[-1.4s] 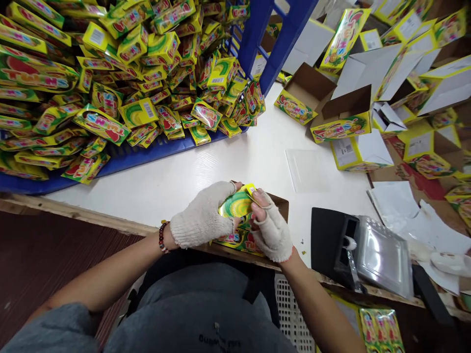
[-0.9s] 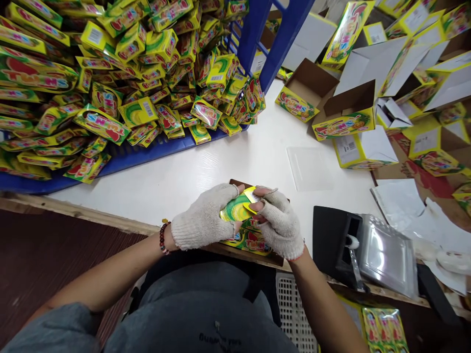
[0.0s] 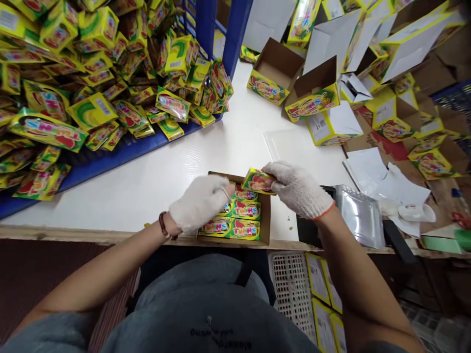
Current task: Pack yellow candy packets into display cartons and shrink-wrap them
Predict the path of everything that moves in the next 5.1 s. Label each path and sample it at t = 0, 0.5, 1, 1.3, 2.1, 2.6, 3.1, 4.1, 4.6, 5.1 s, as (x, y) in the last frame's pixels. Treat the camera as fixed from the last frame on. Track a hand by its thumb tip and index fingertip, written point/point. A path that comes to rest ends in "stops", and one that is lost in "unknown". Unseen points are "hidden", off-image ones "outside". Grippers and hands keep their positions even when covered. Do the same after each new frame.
yellow candy packet: (259, 181) (243, 192) (241, 193) (242, 193) (244, 193) (244, 193) hidden hidden hidden hidden
yellow candy packet: (172, 104) (172, 104) (172, 104) (163, 107) (221, 218) (215, 230) stops
yellow candy packet: hidden hidden hidden hidden (178, 134) (182, 124) (222, 208) (217, 208) stops
yellow candy packet: hidden hidden hidden hidden hidden (197, 149) (197, 149) (197, 149) (195, 144) (233, 179)
left hand: (239, 189)/(235, 202) (244, 237)/(238, 222) (238, 231)/(233, 225) (176, 114)/(185, 107) (181, 134)/(182, 138) (171, 137)/(177, 135) (188, 150)/(197, 140) (195, 157)/(202, 148) (202, 153)/(198, 142) (231, 198)/(238, 161)
right hand: (267, 180)/(256, 178) (252, 189)/(246, 187) (249, 200)/(241, 196) (246, 205)/(233, 195) (232, 215)/(220, 207) (219, 202)/(215, 199) (225, 200)/(216, 199) (225, 188)/(219, 187) (226, 198)/(216, 190) (240, 181)/(234, 177)

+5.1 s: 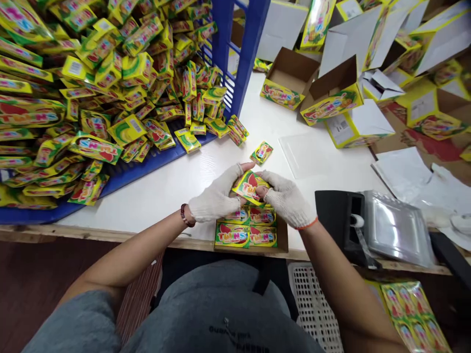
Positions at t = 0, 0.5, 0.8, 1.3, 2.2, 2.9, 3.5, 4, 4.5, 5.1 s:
yellow candy packet: (250, 186) (261, 240) stops
yellow candy packet: (261, 153) (261, 153) (261, 153) (261, 153) (261, 153) (261, 153) (261, 153) (275, 145) (273, 197) (270, 197)
yellow candy packet: (188, 140) (188, 140) (184, 136) (195, 142) (245, 195) (238, 192) stops
left hand: (249, 205)/(255, 169) (246, 225)/(240, 226) (208, 159)/(210, 152) (196, 146)/(192, 148) (247, 198)/(244, 199) (239, 214)/(236, 212) (237, 214)/(233, 214) (242, 197)/(243, 178) (260, 194)/(265, 186) (270, 221)/(279, 206)
right hand: (258, 188)/(251, 184) (268, 234)/(262, 233) (269, 238)/(260, 238) (275, 236)/(271, 239) (280, 208)/(272, 206) (261, 208)/(256, 208) (270, 174)/(260, 171) (264, 158)/(270, 138) (291, 194)/(282, 193) (291, 188)/(278, 183)

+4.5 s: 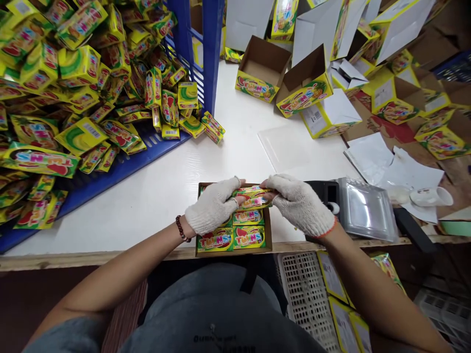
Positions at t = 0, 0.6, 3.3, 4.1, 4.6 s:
yellow candy packet: hidden hidden (179, 166) (221, 209) (210, 219)
yellow candy packet: hidden hidden (249, 172) (210, 241) (210, 241)
left hand: (239, 195)/(244, 186) (253, 220)/(260, 204) (173, 170)/(165, 153) (211, 208)/(211, 196) (228, 161)/(219, 144)
right hand: (269, 192)/(261, 191) (271, 184)/(258, 181) (250, 189)/(252, 180) (236, 210)/(232, 202) (222, 214)/(221, 218)

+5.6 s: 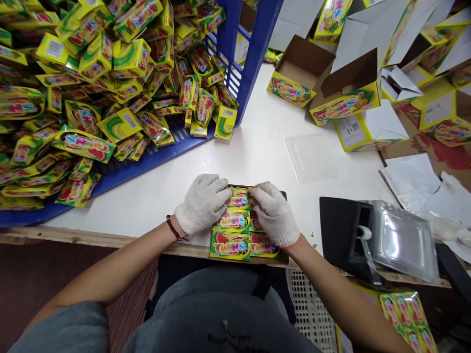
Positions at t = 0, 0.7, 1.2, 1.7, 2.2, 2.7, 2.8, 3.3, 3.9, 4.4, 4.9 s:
yellow candy packet: (225, 123) (226, 117) (264, 177) (272, 243) (270, 243) (269, 248) stops
yellow candy packet: hidden hidden hidden (263, 176) (264, 175) (282, 186) (279, 199) (273, 219) (265, 221) stops
yellow candy packet: hidden hidden hidden hidden hidden hidden hidden hidden hidden (190, 86) (275, 198)
left hand: (227, 199)/(227, 198) (235, 135)/(224, 118) unknown
right hand: (256, 198)/(245, 197) (247, 211)/(239, 205) (270, 196)/(257, 179) (282, 236)/(277, 236) (276, 234)/(271, 238) (255, 243)/(258, 239) (256, 240)/(256, 235) (288, 206)/(285, 210) (258, 233)/(253, 218) (257, 224)/(251, 227) (280, 186)/(275, 185)

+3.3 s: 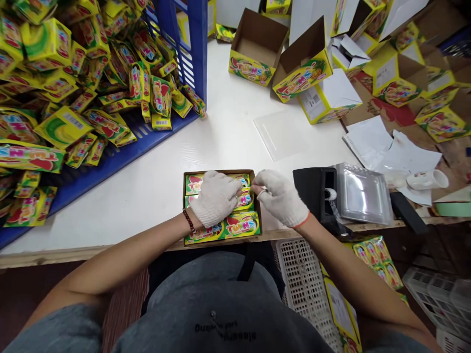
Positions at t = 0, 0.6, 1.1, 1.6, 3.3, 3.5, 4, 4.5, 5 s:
yellow candy packet: (240, 199) (230, 202) (230, 202) (230, 202) hidden hidden hidden hidden hidden
yellow candy packet: hidden hidden (139, 78) (245, 180) (240, 186) stops
yellow candy packet: hidden hidden hidden hidden (178, 104) (219, 171) (197, 235) (203, 236) (203, 236)
yellow candy packet: hidden hidden hidden hidden hidden hidden (152, 194) (160, 187) (203, 202)
left hand: (238, 192)/(235, 195) (217, 186)/(217, 187) (148, 95)/(136, 91) (228, 190)/(238, 172) (191, 124)/(173, 89) (216, 168)/(212, 144) (151, 158)/(154, 158) (167, 203)/(165, 172) (165, 174)/(174, 180)
right hand: (256, 185)/(255, 190) (236, 216)/(228, 203) (234, 209)/(229, 213) (245, 167)/(243, 167) (224, 206)/(223, 176) (223, 191)/(231, 155) (190, 231)/(193, 230) (197, 220)/(185, 206) (217, 197)/(210, 179)

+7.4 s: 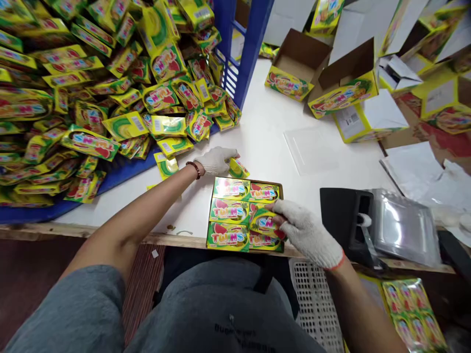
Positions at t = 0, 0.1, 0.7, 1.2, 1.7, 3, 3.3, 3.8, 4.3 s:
yellow candy packet: (266, 222) (270, 218) (265, 205) (269, 230) (258, 234) (264, 237) (264, 237) (264, 237) hidden
yellow candy packet: (238, 168) (238, 159) (240, 169) (248, 186) (249, 191) (268, 189) stops
yellow candy packet: (153, 188) (153, 188) (153, 188) (153, 188) (153, 188) (239, 183) (244, 186) (221, 183) (221, 183)
left hand: (226, 165)/(235, 160) (227, 162)/(232, 157) (235, 180)/(229, 173) (246, 195)/(240, 183) (249, 198)/(244, 185) (235, 178)/(226, 195) (261, 175)/(259, 169) (259, 206)/(257, 183) (248, 243)/(252, 210)
right hand: (275, 217)/(260, 209) (277, 215)/(264, 208) (280, 213)/(271, 198) (277, 229)/(281, 215) (260, 232)/(261, 222) (273, 207)/(272, 178) (275, 178)/(266, 179) (265, 188)/(257, 177) (256, 219)/(252, 193)

